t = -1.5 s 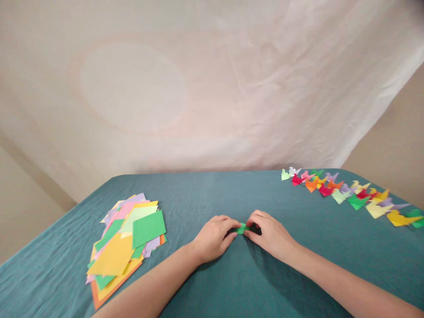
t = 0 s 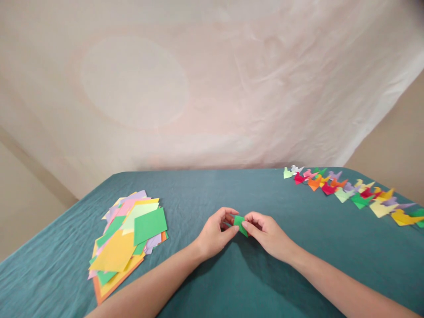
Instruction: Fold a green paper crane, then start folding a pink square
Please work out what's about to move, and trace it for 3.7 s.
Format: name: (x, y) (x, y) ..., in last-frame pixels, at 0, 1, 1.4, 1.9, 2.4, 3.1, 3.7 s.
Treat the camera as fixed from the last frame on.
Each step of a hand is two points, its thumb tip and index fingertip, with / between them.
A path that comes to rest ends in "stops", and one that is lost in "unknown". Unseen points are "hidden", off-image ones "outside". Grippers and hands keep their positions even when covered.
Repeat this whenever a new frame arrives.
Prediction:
left hand: (238, 228)/(238, 216) (239, 233)/(239, 230) (239, 231)/(239, 232) (239, 230)/(239, 231) stops
right hand: (244, 225)/(245, 231) (243, 227)/(243, 229) (249, 231)/(243, 232) (249, 234)/(243, 232) (249, 234)/(243, 232) (254, 231)/(241, 233) (261, 246)/(243, 236)

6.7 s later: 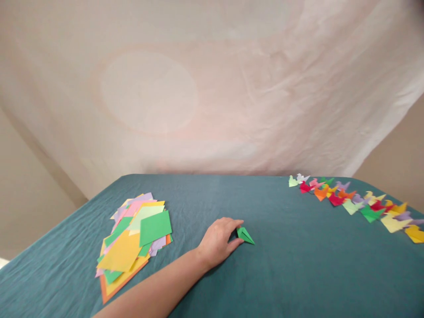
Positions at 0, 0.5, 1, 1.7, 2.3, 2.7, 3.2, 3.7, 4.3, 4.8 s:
green folded origami paper: (244, 235) (246, 234) (246, 234) (246, 229) (249, 224) (248, 225) (252, 225) (250, 226) (248, 226) (246, 221)
left hand: (243, 242)/(245, 225) (242, 240)/(246, 225) (242, 238)/(250, 227) (243, 233)/(243, 221) (246, 226)/(249, 224) (246, 226)/(248, 228) (247, 229)/(249, 232) (246, 225)/(249, 227) (244, 224)/(244, 222) (241, 217)/(241, 216)

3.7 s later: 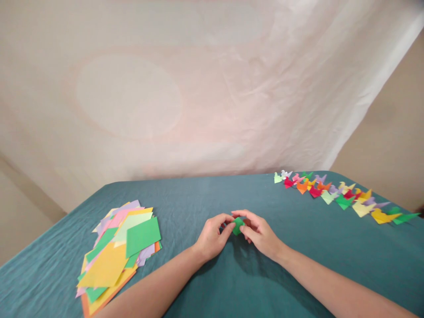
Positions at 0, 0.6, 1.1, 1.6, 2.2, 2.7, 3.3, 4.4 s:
left hand: (234, 224)/(237, 226) (232, 223)/(232, 221) (229, 218)/(229, 216) (230, 222)/(234, 219) (229, 220)/(235, 218) (229, 220)/(235, 216) (229, 220)/(235, 216) (234, 231)/(241, 220)
right hand: (241, 229)/(233, 217) (241, 228)/(237, 225) (239, 222)/(239, 225) (240, 219)/(239, 220) (242, 217)/(238, 214) (243, 218)/(237, 212) (242, 217)/(236, 212) (245, 224)/(239, 221)

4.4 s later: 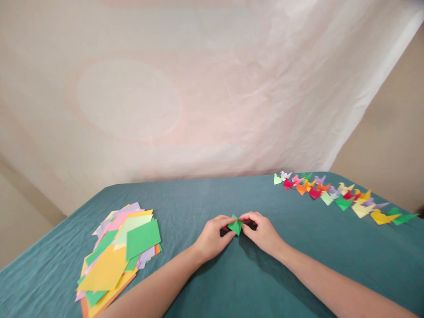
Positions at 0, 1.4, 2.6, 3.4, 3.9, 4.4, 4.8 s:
left hand: (234, 233)/(241, 222) (236, 235)/(240, 224) (232, 227)/(231, 230) (232, 235)/(231, 221) (232, 234)/(230, 231) (232, 235)/(233, 226) (233, 235)/(233, 226)

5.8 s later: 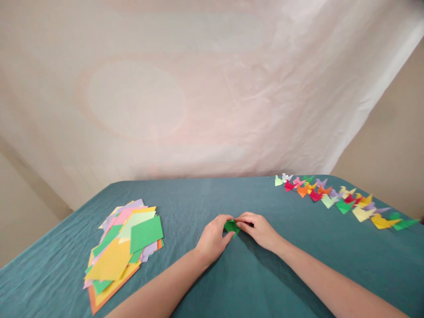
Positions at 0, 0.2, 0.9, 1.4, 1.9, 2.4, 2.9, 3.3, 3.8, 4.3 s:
left hand: (233, 233)/(235, 221) (233, 233)/(235, 220) (232, 233)/(235, 219) (232, 233)/(236, 219) (235, 224)/(237, 221) (237, 226)/(238, 221) (232, 224)/(237, 219) stops

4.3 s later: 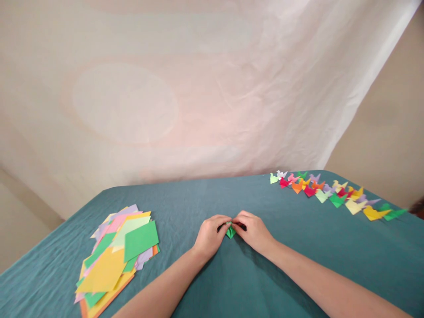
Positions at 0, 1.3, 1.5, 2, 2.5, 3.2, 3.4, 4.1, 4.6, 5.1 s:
left hand: (229, 225)/(236, 222) (232, 231)/(237, 226) (232, 229)/(237, 226) (231, 228)/(237, 227) (232, 231)/(236, 226) (233, 228)/(233, 231) (233, 226)/(232, 229) (233, 226)/(234, 228) (230, 226)/(234, 222) (227, 231)/(235, 227)
right hand: (234, 224)/(231, 226) (235, 226)/(234, 230) (236, 226)/(234, 230) (235, 227)/(235, 231) (237, 227)/(235, 230) (238, 226)/(236, 229) (239, 225)/(236, 228) (239, 225)/(237, 229) (239, 229)/(237, 233) (238, 230)/(235, 233)

